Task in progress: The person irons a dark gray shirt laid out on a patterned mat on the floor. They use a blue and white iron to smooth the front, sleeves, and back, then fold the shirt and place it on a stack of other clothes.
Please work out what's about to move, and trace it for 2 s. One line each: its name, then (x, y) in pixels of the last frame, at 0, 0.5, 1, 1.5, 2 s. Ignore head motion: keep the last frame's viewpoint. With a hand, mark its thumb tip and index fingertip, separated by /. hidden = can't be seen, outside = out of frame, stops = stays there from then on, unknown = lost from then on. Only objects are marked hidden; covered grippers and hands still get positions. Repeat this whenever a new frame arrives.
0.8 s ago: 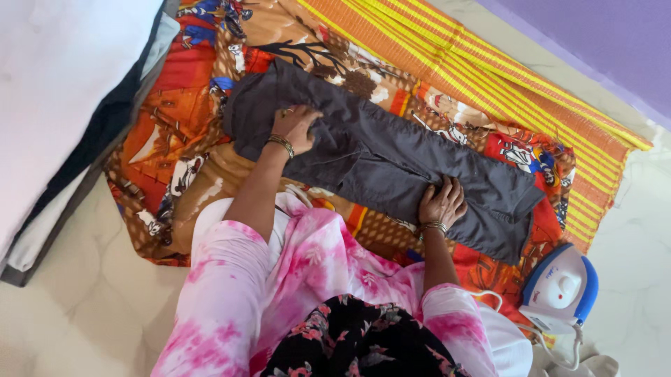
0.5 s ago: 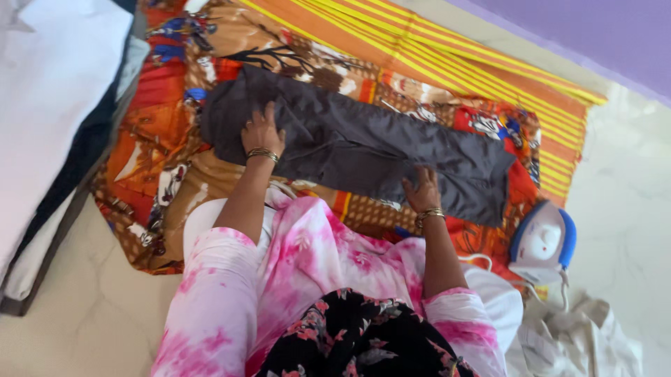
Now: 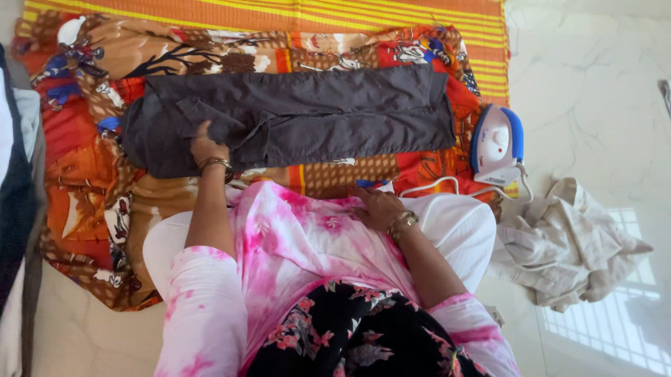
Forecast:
dark gray shirt: (294, 117) (308, 115) (331, 115) (338, 116) (329, 119)
left hand: (222, 139)/(206, 117) (216, 134)/(213, 136) (253, 57)/(235, 34) (205, 122)/(186, 116) (211, 122)/(200, 123)
right hand: (352, 213)/(355, 189) (347, 214)/(347, 192) (354, 218)/(352, 196) (359, 226)/(351, 205) (345, 210)/(345, 195)

